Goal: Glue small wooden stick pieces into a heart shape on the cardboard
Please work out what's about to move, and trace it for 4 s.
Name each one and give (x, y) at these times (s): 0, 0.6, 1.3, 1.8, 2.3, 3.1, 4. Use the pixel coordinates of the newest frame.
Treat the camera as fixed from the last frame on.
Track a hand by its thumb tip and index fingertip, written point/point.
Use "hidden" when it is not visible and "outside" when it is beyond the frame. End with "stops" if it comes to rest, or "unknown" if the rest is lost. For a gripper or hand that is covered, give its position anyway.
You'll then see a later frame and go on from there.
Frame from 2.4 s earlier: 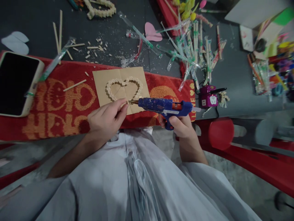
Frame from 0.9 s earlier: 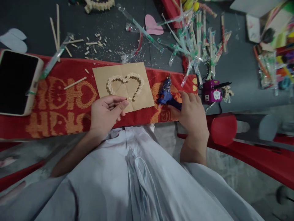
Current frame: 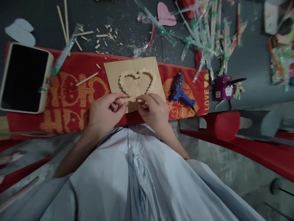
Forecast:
left hand: (126, 103)/(128, 97) (126, 98)/(129, 92) (126, 97)/(130, 94) (127, 97)/(129, 93) (127, 97)/(129, 94) (122, 96)/(121, 88) (126, 96)/(127, 92)
right hand: (140, 100)/(136, 100) (138, 98)/(134, 98) (140, 98)/(133, 98) (138, 97)/(135, 98) (138, 96)/(134, 97) (134, 97)/(135, 97) (135, 96)/(135, 97)

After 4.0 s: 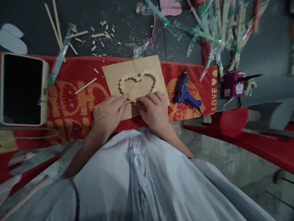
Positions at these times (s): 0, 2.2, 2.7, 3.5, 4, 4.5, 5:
left hand: (127, 101)/(128, 95) (129, 102)/(132, 98) (129, 102)/(131, 97) (124, 101)/(125, 96) (115, 99)/(119, 89) (120, 105)/(127, 97) (127, 113)/(132, 105)
right hand: (137, 101)/(137, 102) (138, 100)/(137, 103) (138, 101)/(136, 102) (153, 102)/(152, 103) (153, 105)/(153, 108) (157, 102)/(156, 105) (157, 103)/(157, 105)

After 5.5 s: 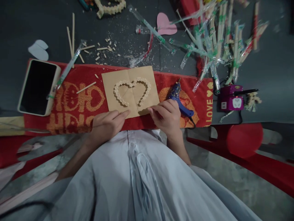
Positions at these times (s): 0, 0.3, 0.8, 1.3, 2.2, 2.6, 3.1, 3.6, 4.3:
left hand: (122, 116)/(129, 112) (122, 117)/(129, 114) (122, 117)/(129, 113) (121, 114)/(127, 109) (116, 114)/(124, 108) (111, 111)/(116, 108) (96, 79)/(96, 77) (98, 49)/(101, 48) (109, 48)/(112, 48)
right hand: (149, 108)/(151, 111) (148, 109)/(150, 112) (147, 110)/(149, 112) (147, 110)/(149, 113) (144, 109)/(146, 113) (137, 108)/(140, 111) (130, 109)/(134, 112) (130, 109)/(134, 112) (132, 107)/(137, 111)

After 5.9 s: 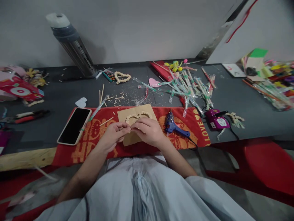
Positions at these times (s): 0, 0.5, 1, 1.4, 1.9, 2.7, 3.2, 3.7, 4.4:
blue hot glue gun: (171, 125) (171, 125) (172, 125) (175, 123) (192, 116) (172, 134) (174, 132) (172, 132) (169, 135)
small wooden stick piece: (130, 127) (132, 125) (139, 122) (141, 122) (140, 117) (139, 120) (136, 121) (132, 121) (137, 120)
left hand: (136, 132)/(130, 129) (138, 128)/(131, 128) (144, 126)/(137, 126) (147, 125)/(140, 125) (145, 119)/(138, 119) (143, 121)/(137, 120) (140, 124)/(135, 122) (136, 123)/(132, 122) (139, 121)/(133, 121)
right hand: (132, 128)/(131, 128) (153, 123)/(152, 124) (174, 131)/(176, 124) (178, 128)/(178, 122) (186, 122)/(183, 129) (171, 144)/(160, 145) (171, 141)/(160, 141) (168, 140)/(159, 141) (169, 145)/(157, 146)

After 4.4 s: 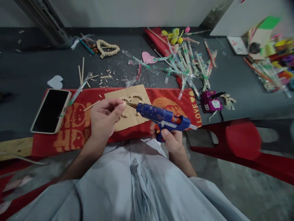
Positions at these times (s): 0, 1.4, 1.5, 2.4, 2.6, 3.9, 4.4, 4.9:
blue hot glue gun: (163, 118) (162, 118) (161, 118) (162, 119) (165, 117) (156, 106) stops
small wooden stick piece: (124, 103) (125, 104) (125, 104) (125, 103) (122, 102) (103, 108) stops
left hand: (128, 103)/(120, 104) (125, 105)/(119, 105) (125, 105)/(119, 105) (127, 103)/(122, 103) (127, 103)/(119, 103) (105, 108)/(103, 108) stops
right hand: (162, 130)/(149, 131) (160, 129)/(150, 133) (160, 129)/(150, 133) (160, 130)/(149, 132) (163, 126)/(154, 126) (119, 82)/(119, 83) (104, 80)/(104, 82) (102, 79)/(103, 82)

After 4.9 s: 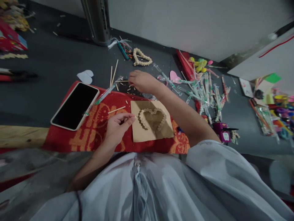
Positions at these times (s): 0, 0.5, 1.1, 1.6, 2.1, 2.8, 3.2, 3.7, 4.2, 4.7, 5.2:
small wooden stick piece: (136, 117) (135, 116) (138, 118) (147, 125) (151, 126) (149, 123) (148, 123) (147, 123) (146, 122) stops
small wooden stick piece: hidden hidden (141, 111) (151, 116) (154, 122) (153, 125) (151, 125) (152, 124) (151, 125) (150, 125) (151, 122)
left hand: (137, 118)/(133, 117) (138, 118)/(133, 117) (138, 120)/(138, 119) (146, 127)/(147, 125) (150, 128)/(150, 125) (146, 126)/(146, 123) (146, 126)/(146, 123) unknown
right hand: (131, 84)/(130, 86) (130, 84)/(128, 85) (147, 109)/(139, 106) (154, 116)/(151, 115) (155, 123)/(153, 121) (152, 126)/(155, 123) (150, 125)/(153, 124) (152, 127)/(150, 123) (152, 127)/(148, 126) (150, 126)/(148, 126) (152, 125)/(148, 122)

